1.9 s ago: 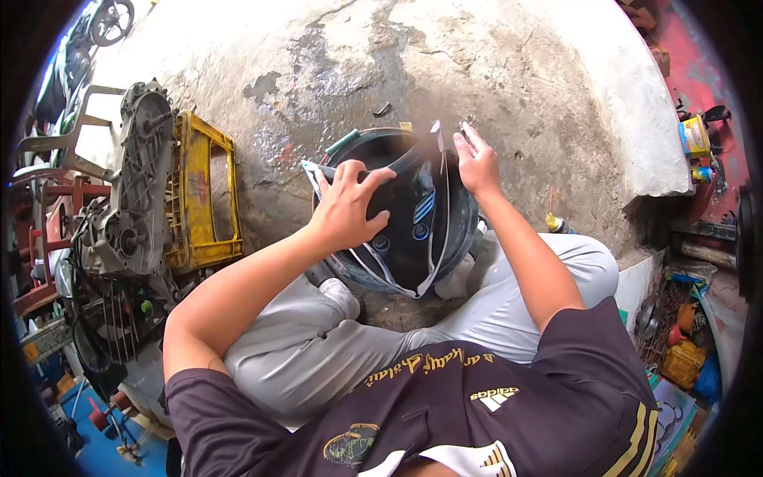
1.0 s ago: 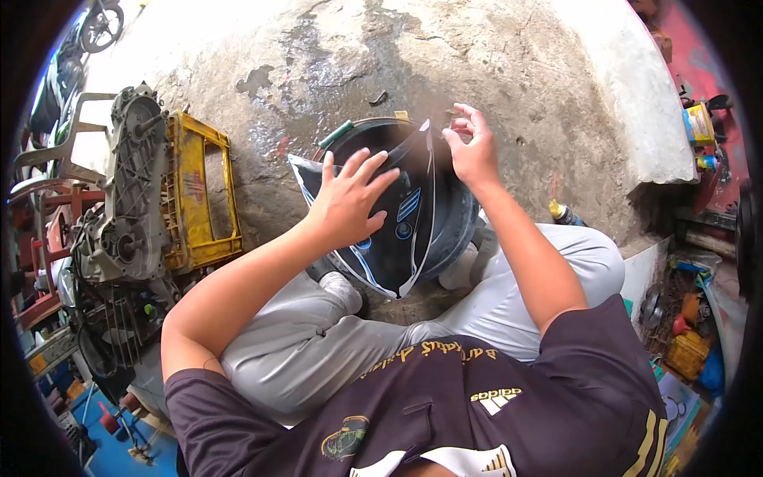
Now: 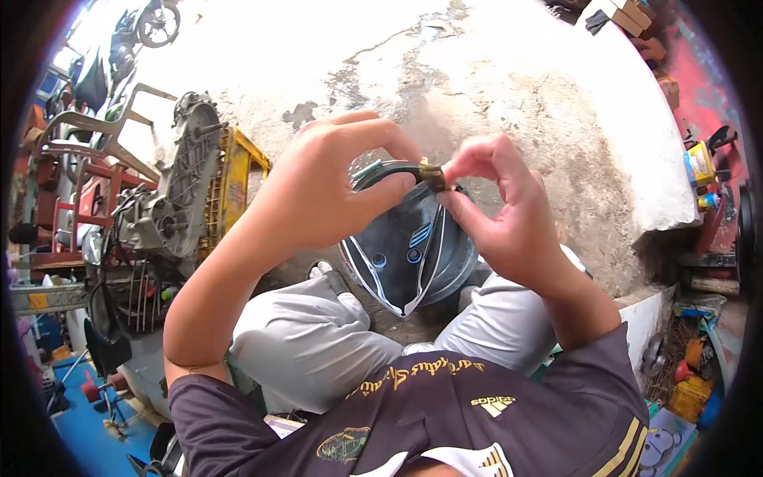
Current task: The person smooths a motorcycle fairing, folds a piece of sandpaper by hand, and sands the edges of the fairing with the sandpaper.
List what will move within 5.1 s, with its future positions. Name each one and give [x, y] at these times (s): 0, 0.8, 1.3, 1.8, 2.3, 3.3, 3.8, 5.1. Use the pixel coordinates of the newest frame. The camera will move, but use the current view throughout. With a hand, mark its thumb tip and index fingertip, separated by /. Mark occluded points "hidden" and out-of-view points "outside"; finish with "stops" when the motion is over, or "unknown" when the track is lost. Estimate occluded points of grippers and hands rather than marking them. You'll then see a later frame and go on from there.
small piece of sandpaper: [432, 175] [521, 213] [508, 207] [456, 208] [460, 213] [469, 211] [469, 216] [466, 225]
left hand: [400, 186]/[406, 159] [489, 215]/[505, 201] [473, 217]/[482, 200] [434, 224]/[424, 202] [425, 233]/[429, 204] [436, 232]/[440, 215] [434, 235]/[440, 216] [435, 228]/[435, 211]
right hand: [455, 188]/[454, 150] [532, 238]/[544, 210] [533, 210]/[534, 191] [475, 219]/[470, 197] [471, 223]/[473, 192] [481, 213]/[468, 189] [491, 219]/[463, 194] [479, 235]/[464, 234]

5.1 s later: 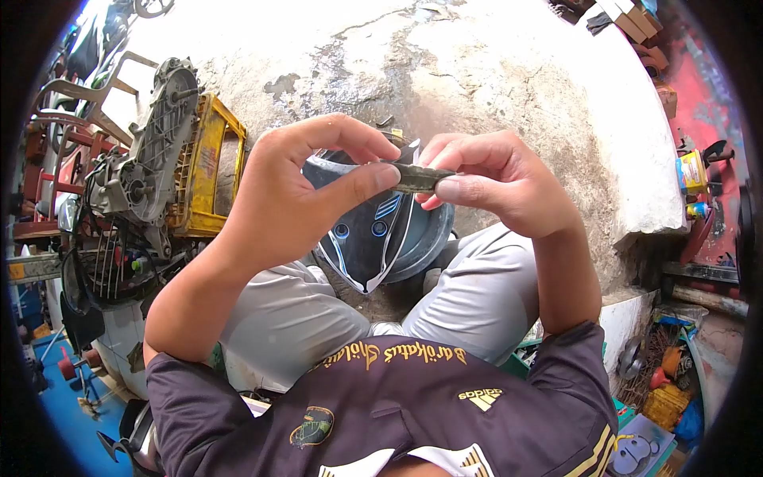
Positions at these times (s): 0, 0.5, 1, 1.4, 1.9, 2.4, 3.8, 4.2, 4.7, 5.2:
small piece of sandpaper: [421, 178] [413, 179] [402, 176] [354, 158] [386, 178] [397, 181] [395, 174] [387, 166] [386, 168] [395, 165]
left hand: [382, 178]/[384, 160] [375, 178]/[365, 167] [381, 185]/[377, 171] [317, 143]/[327, 137] [347, 161]/[351, 155] [360, 173]/[363, 156] [365, 176]/[360, 163] [346, 171]/[350, 151] [350, 171]/[351, 151] [357, 169]/[358, 149]
right hand: [435, 190]/[419, 189] [427, 189]/[403, 186] [407, 194]/[402, 178] [427, 204]/[408, 95] [442, 231]/[404, 83] [411, 223]/[391, 120] [403, 193]/[397, 176] [396, 190]/[396, 156] [394, 201]/[383, 157] [401, 182]/[395, 159]

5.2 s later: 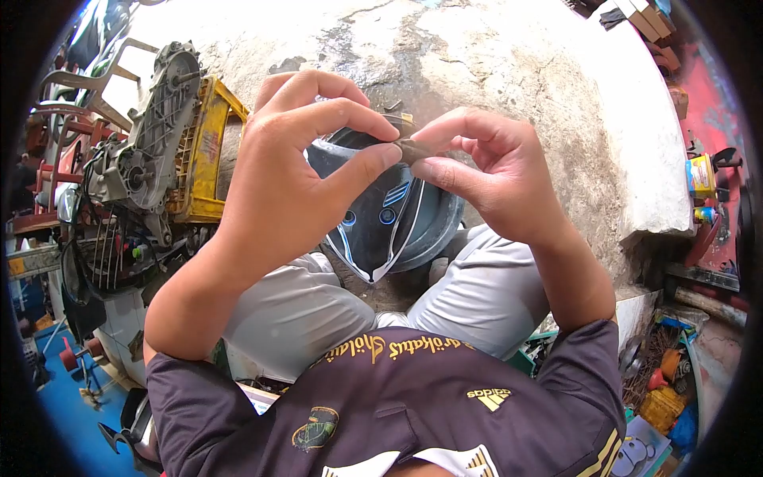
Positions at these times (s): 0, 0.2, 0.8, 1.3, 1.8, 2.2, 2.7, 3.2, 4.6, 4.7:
small piece of sandpaper: [412, 151] [412, 151] [404, 150] [413, 158] [405, 148] [409, 140] [420, 112] [414, 143] [426, 128] [419, 133]
left hand: [371, 154]/[373, 133] [373, 158]/[375, 138] [375, 147]/[375, 137] [387, 154]/[385, 140] [382, 143]/[378, 143] [384, 141]/[386, 138] [396, 125]/[396, 120] [383, 144]/[386, 119] [370, 193]/[394, 153] [370, 193]/[394, 153]
right hand: [419, 169]/[412, 144] [418, 171]/[411, 146] [418, 165]/[410, 153] [425, 167]/[414, 161] [423, 151]/[409, 152] [421, 148]/[408, 140] [428, 123]/[425, 101] [427, 147]/[414, 142] [428, 134]/[432, 134] [421, 140]/[425, 139]

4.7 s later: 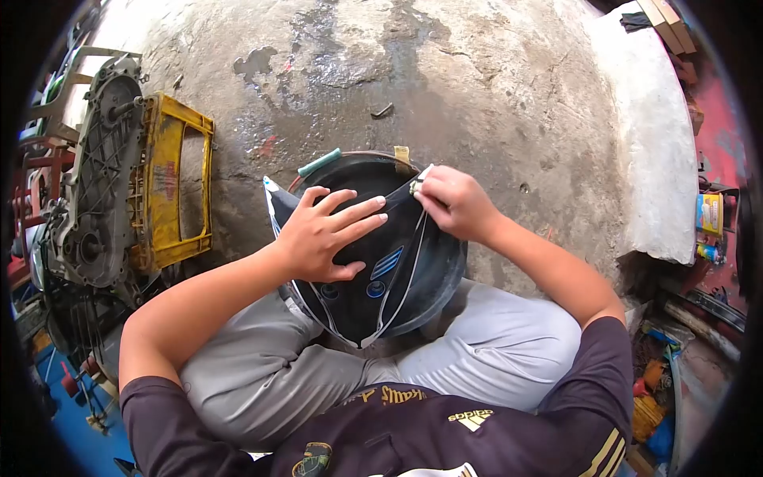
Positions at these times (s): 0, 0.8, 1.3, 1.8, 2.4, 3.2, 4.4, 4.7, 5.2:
small piece of sandpaper: [417, 186] [406, 195] [413, 189] [433, 165] [429, 170] [428, 168] [428, 170] [429, 168] [453, 146]
right hand: [420, 197]/[425, 194] [413, 202]/[420, 200] [417, 192]/[426, 193] [429, 176]/[436, 177] [431, 173]/[440, 175] [431, 173]/[437, 174] [436, 175]/[442, 173] [435, 175]/[439, 172] [448, 155]/[452, 155]

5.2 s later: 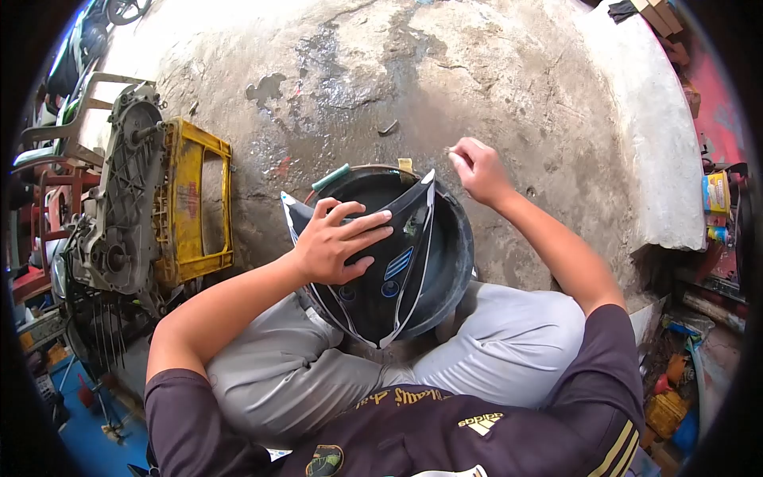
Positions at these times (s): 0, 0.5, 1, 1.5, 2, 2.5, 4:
small piece of sandpaper: [452, 154] [431, 172] [426, 174] [428, 174] [426, 176] [407, 195] [416, 186]
right hand: [448, 162]/[452, 162] [436, 181]/[437, 178] [437, 181]/[432, 174] [436, 179]/[430, 173] [434, 185]/[427, 179] [427, 197]/[416, 191] [433, 189]/[426, 183]

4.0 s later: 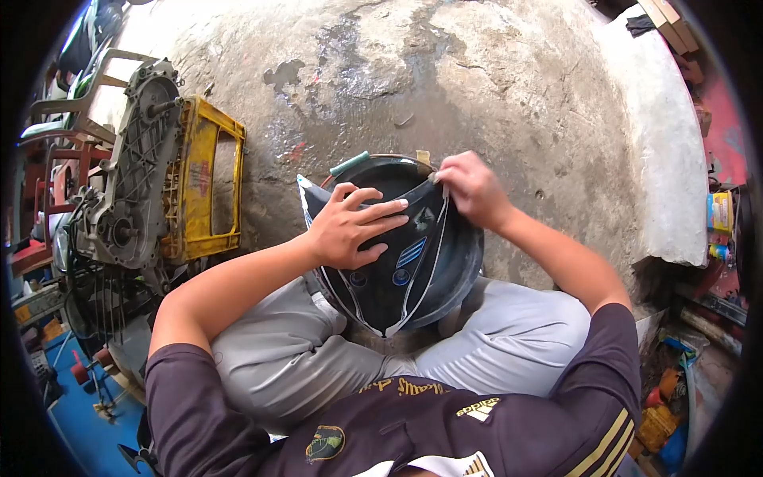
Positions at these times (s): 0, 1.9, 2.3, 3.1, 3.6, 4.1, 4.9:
small piece of sandpaper: [434, 178] [428, 186] [432, 179] [428, 187] [439, 174] [447, 169] [435, 183]

